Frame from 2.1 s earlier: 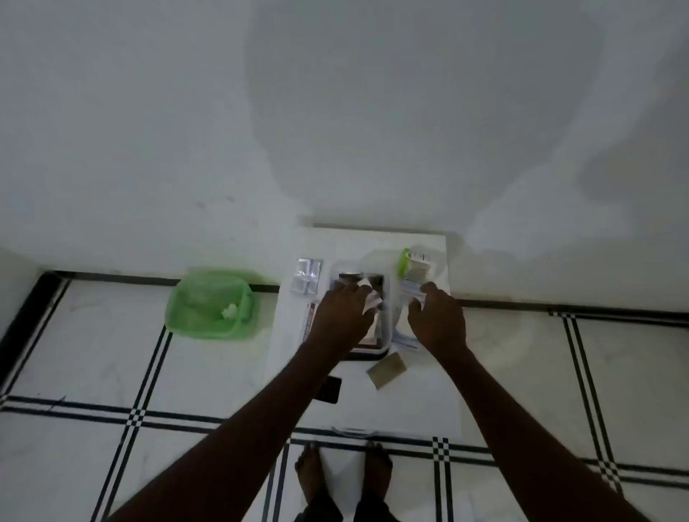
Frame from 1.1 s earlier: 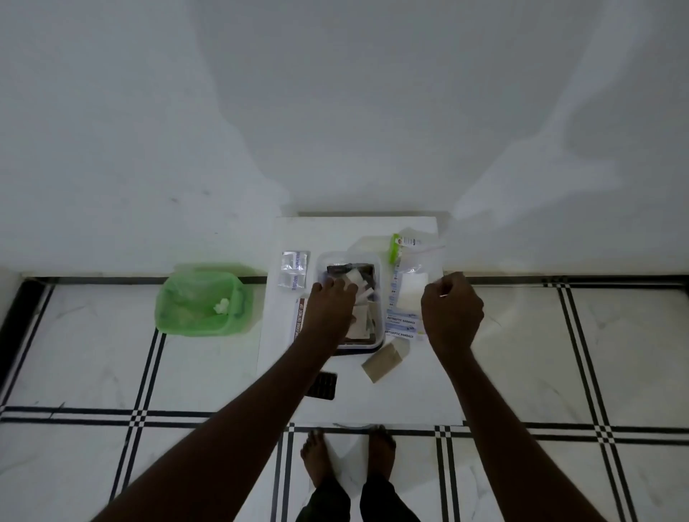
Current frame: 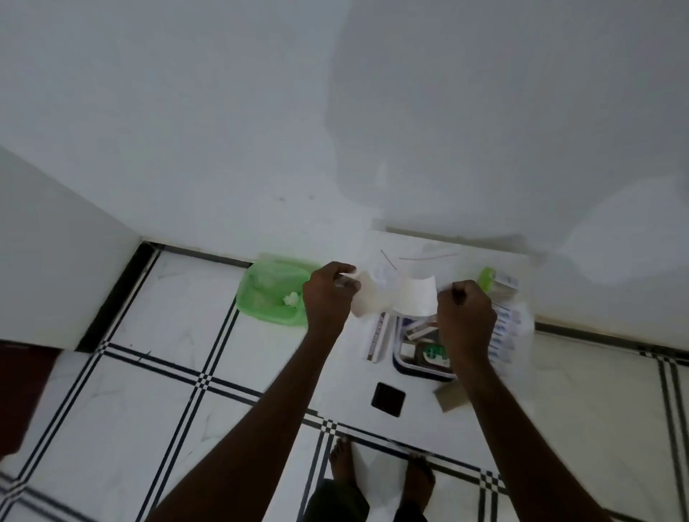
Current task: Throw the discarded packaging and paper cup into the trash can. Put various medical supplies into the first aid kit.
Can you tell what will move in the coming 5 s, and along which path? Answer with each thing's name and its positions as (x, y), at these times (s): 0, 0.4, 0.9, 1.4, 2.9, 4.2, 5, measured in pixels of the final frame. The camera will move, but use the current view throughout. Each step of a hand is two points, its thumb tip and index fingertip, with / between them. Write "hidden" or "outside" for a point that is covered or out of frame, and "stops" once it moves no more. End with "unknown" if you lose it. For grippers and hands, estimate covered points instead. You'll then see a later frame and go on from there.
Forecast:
crumpled white packaging: (369, 295) (244, 277) (255, 284) (261, 287) (294, 304) stops
clear wrapper with white paper: (416, 293) (302, 284) (284, 306) (285, 299) stops
brown bandage roll: (451, 396) hidden hidden hidden (445, 397) (420, 331) (429, 332)
black pill blister pack: (389, 399) hidden hidden hidden hidden (427, 291) hidden
left hand: (357, 286)/(353, 271) (232, 277)/(232, 274) (233, 292)/(235, 293) (245, 282)/(252, 288) (407, 378)/(415, 380) (424, 284)/(422, 281) (430, 289)/(432, 283)
right hand: (449, 292)/(443, 292) (299, 270)/(295, 273) (271, 292)/(272, 288) (268, 288)/(269, 291) (426, 404)/(461, 385) (434, 339)/(445, 326) (482, 313)/(488, 296)

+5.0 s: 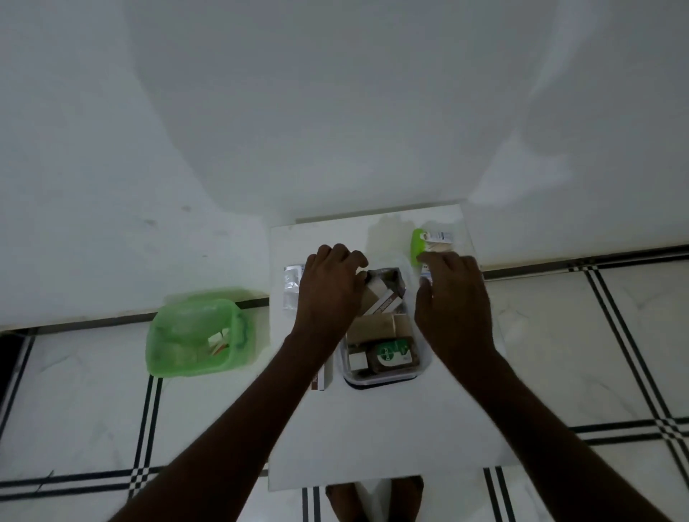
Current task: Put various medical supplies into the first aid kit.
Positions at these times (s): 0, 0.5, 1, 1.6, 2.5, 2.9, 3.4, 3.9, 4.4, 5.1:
cotton swab pack with green top: (433, 245) (430, 242) (366, 301) (363, 296) (370, 292) stops
long white and red ointment box: (320, 378) (315, 353) (311, 332) (288, 327) (397, 283) (397, 287) (403, 296) stops
silver foil tablet strip: (293, 286) (293, 286) (293, 286) (293, 286) (293, 286) (293, 286) (305, 285) (315, 290) (374, 319) (389, 337)
sheet of antiseptic bandages: (426, 276) (426, 276) (426, 276) (426, 276) (426, 276) (426, 276) (439, 294) (437, 293) (438, 295) (437, 311)
left hand: (359, 274)/(359, 267) (369, 266)/(373, 254) (308, 338)/(308, 314) (306, 335)/(276, 312) (347, 308)/(351, 282) (349, 308)/(349, 281) (303, 284)/(293, 271) (318, 288)/(304, 275) (370, 315)/(361, 289) (346, 316)/(340, 285)
right hand: (427, 284)/(428, 260) (432, 252)/(432, 227) (370, 316)/(357, 271) (388, 289)/(382, 279) (394, 300)/(409, 256) (391, 309)/(406, 264) (426, 304)/(466, 280) (426, 304)/(467, 276) (425, 307)/(466, 278) (446, 305)/(470, 288)

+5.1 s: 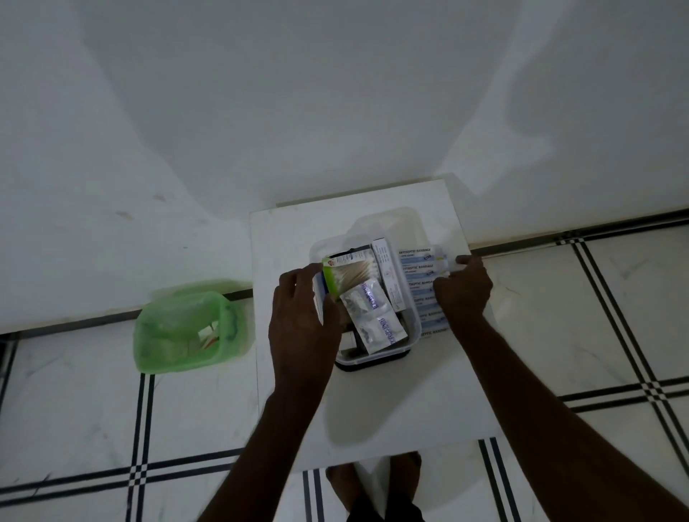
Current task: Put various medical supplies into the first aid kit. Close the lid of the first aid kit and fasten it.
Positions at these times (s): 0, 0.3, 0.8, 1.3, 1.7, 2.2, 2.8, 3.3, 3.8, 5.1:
long white and red ointment box: (389, 274) (389, 274) (390, 272) (391, 270) (379, 262) hidden hidden hidden hidden hidden
sheet of antiseptic bandages: (425, 290) (441, 262) (351, 297) (349, 290) (342, 284) hidden hidden hidden hidden hidden
black first aid lid: (372, 364) (372, 364) (372, 364) (371, 361) (430, 282) (371, 275) (353, 280) (348, 275) (351, 281) (354, 280)
clear plastic first aid box: (364, 300) (364, 300) (364, 300) (361, 289) (353, 284) (319, 285) (344, 314) (365, 338) hidden hidden
left hand: (330, 298)/(322, 266) (322, 291)/(322, 267) (311, 300)/(297, 274) (310, 291)/(317, 284) (307, 288)/(315, 283) (302, 276)/(321, 273) (324, 277)/(315, 259) (316, 277)/(312, 269) (312, 282)/(308, 269) (309, 226)/(309, 225)
right hand: (435, 283)/(458, 264) (447, 248)/(450, 230) (370, 279)/(383, 262) (404, 310)/(411, 307) (448, 258)/(453, 243) (324, 292)/(325, 273) (384, 272)/(399, 261) (380, 265)/(401, 269) (386, 276)/(398, 276) (367, 208)/(368, 237)

